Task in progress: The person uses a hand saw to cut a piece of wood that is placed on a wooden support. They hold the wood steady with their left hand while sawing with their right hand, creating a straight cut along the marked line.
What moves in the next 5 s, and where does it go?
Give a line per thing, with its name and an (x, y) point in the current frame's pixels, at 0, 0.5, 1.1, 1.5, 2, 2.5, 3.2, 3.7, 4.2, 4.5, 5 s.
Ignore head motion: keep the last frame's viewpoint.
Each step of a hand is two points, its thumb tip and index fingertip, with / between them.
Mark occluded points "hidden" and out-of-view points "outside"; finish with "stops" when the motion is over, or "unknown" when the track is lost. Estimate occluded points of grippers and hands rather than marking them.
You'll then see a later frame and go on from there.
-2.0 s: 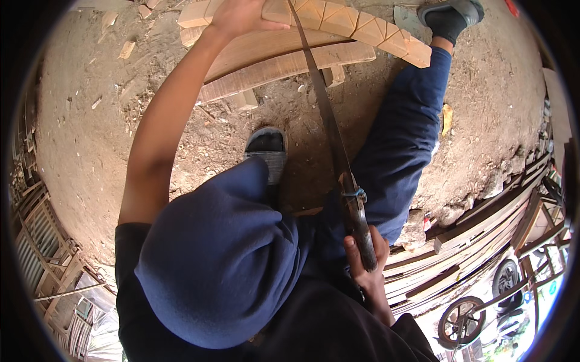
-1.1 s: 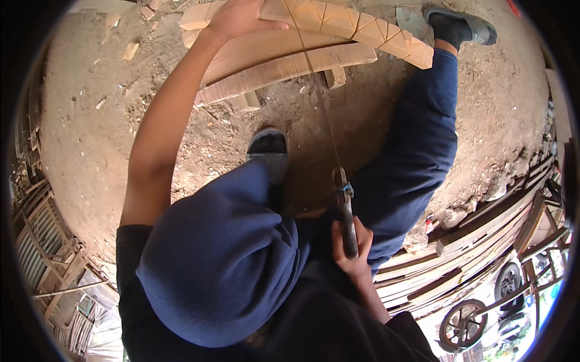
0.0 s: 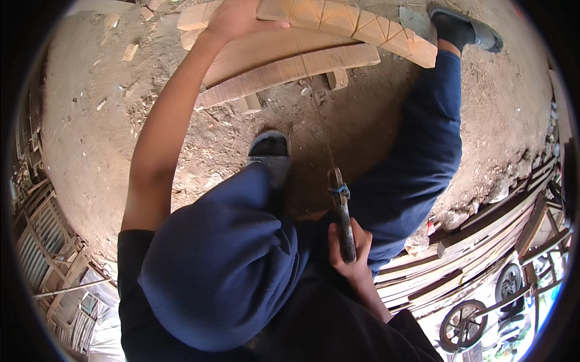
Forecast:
hand saw with wooden handle: (328, 143) (323, 117) (334, 136) (332, 133) (329, 138) (317, 132) (311, 129) (310, 132) (316, 125) (311, 80) (290, 63)
curved wood piece with zigzag cuts: (310, 14) (308, 14) (305, 16) (305, 11) (312, 20) (307, 18) (308, 18) (306, 15) (305, 15) (306, 16) (303, 25)
left hand: (279, 26)/outside (278, 29)/outside (281, 31)/outside (284, 28)/outside (279, 31)/outside (283, 32)/outside (280, 32)/outside outside/(258, 0) outside/(260, 1) outside/(262, 1) (266, 1)/(262, 7)
right hand: (330, 220)/(339, 234) (331, 199)/(334, 204) (336, 209)/(341, 220) (335, 212)/(341, 224) (334, 222)/(339, 232) (319, 216)/(324, 226) (309, 212)/(316, 224) (310, 215)/(317, 225) (313, 205)/(318, 214) (318, 158)/(321, 171) (296, 128)/(304, 145)

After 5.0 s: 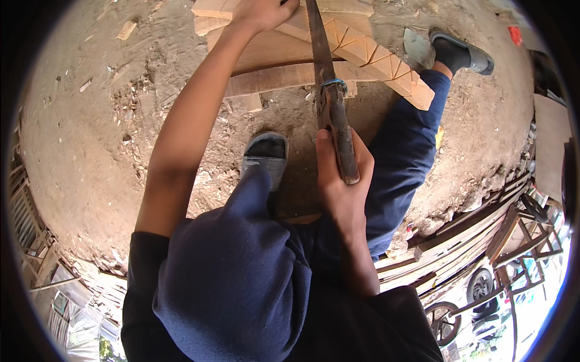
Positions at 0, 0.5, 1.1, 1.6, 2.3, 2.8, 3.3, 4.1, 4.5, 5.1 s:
hand saw with wooden handle: (325, 71) (322, 58) (325, 71) (322, 41) (324, 63) (324, 38) (324, 51) (324, 60) (320, 59) (330, 108)
left hand: (293, 1)/(285, 6) outside/(287, 6) (289, 1)/(280, 6) (286, 1)/(277, 6) outside outside outside (293, 1)/(283, 6) stops
right hand: (322, 134)/(326, 151) (313, 130)/(315, 140) (315, 133)/(316, 145) (309, 104)/(313, 114) (309, 133)/(312, 133) (296, 115)/(302, 116) (305, 122)/(308, 127) (319, 130)/(323, 142) (318, 130)/(321, 141) (323, 170)/(324, 176)

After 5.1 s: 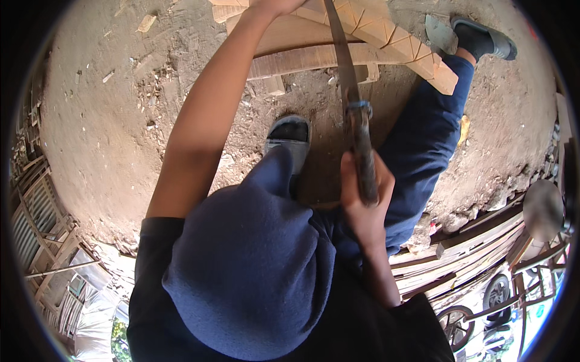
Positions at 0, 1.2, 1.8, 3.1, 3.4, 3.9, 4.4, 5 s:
hand saw with wooden handle: (350, 86) (349, 78) (339, 31) (343, 52) (342, 21) (351, 47) (358, 86) (346, 41)
right hand: (344, 149)/(344, 155) (347, 138)/(348, 147) (339, 100)/(342, 111) (332, 125)/(336, 123) (330, 90)/(333, 93) (342, 117)/(345, 119) (348, 144)/(348, 147) (343, 102)/(344, 110)

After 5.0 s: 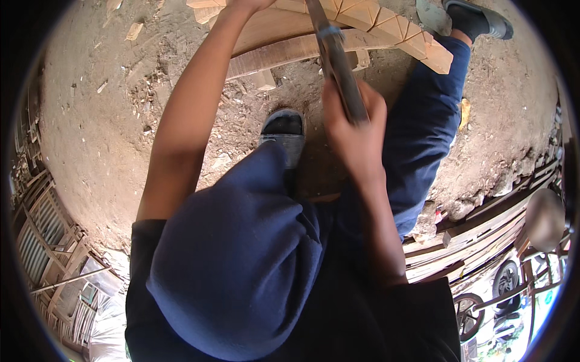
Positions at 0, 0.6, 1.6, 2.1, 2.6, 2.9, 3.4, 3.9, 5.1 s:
hand saw with wooden handle: (324, 27) (333, 72) (324, 37) (317, 6) (326, 11) (323, 36) (338, 107) (333, 109) (349, 118)
curved wood piece with zigzag cuts: (330, 6) (326, 3) (329, 6) (334, 5) (331, 8) (330, 5) (327, 3) (325, 1) outside
right hand: (327, 91)/(329, 99) (335, 141)/(337, 146) (325, 109)/(330, 115) (315, 85)/(320, 86) (321, 85)/(323, 89) (321, 115)/(325, 118) (339, 185)/(342, 184) (338, 183)/(342, 194) (359, 208)/(364, 206)

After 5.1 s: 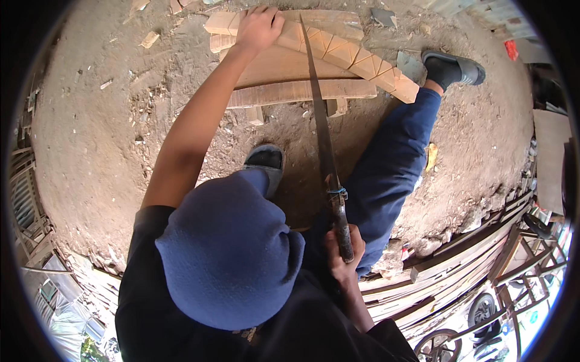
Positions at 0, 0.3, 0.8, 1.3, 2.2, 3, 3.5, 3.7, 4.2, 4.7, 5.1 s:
hand saw with wooden handle: (326, 152) (362, 140) (375, 146) (383, 147) (405, 181) (512, 148) (369, 99) (362, 94) (359, 92) (362, 126) (365, 142)
curved wood piece with zigzag cuts: (317, 43) (324, 43) (349, 57) (349, 57) (349, 57) (319, 47) (321, 48) (322, 47) (330, 43) (343, 49) (352, 52)
left hand: (283, 18)/(278, 12) (263, 22)/(258, 11) (363, 175)/(331, 165) (393, 113)/(419, 128) (399, 91)/(402, 106) (238, 58)/(239, 30) (271, 45)/(267, 9) (277, 46)/(271, 14) (301, 51)/(290, 20) (315, 56)/(302, 22) (319, 56)/(306, 21)
right hand: (329, 230)/(334, 230) (353, 228)/(359, 227) (351, 261)/(359, 259) (365, 248)/(367, 247) (371, 294)/(381, 284) (494, 230)/(486, 223) (387, 172)/(387, 179) (375, 163)/(378, 173) (371, 155)/(371, 166) (376, 193)/(378, 200) (376, 206)/(377, 214)

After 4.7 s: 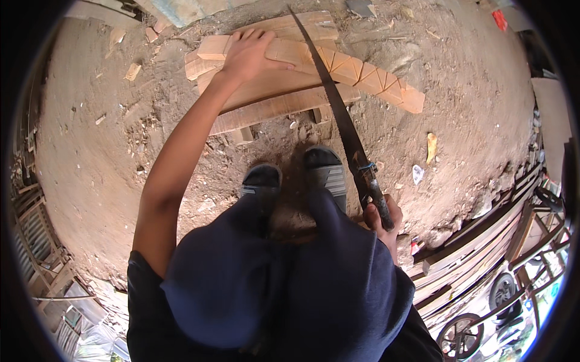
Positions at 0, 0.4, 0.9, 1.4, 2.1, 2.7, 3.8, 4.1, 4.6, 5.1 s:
hand saw with wooden handle: (349, 136) (354, 152) (354, 153) (356, 156) (348, 159) (352, 175) (356, 164) (354, 152) (365, 158) (364, 173)
curved wood piece with zigzag cuts: (315, 60) (327, 60) (323, 58) (323, 61) (326, 62) (326, 62) (327, 58) (323, 56) stops
left hand: (292, 70)/(273, 35) (297, 69)/(278, 33) (303, 71)/(282, 36) (296, 68)/(280, 37) (296, 69)/(276, 35) (294, 71)/(275, 34) (292, 64)/(280, 27) (289, 63)/(276, 29) (275, 69)/(273, 27) (286, 68)/(278, 31)
right hand: (370, 204)/(373, 210) (372, 217)/(375, 223) (373, 223)/(371, 224) (374, 217)/(376, 221) (362, 217)/(361, 217) (362, 226)/(362, 226) (371, 218)/(367, 218) (370, 211)/(367, 212) (378, 214)/(380, 217) (381, 228)/(380, 226)

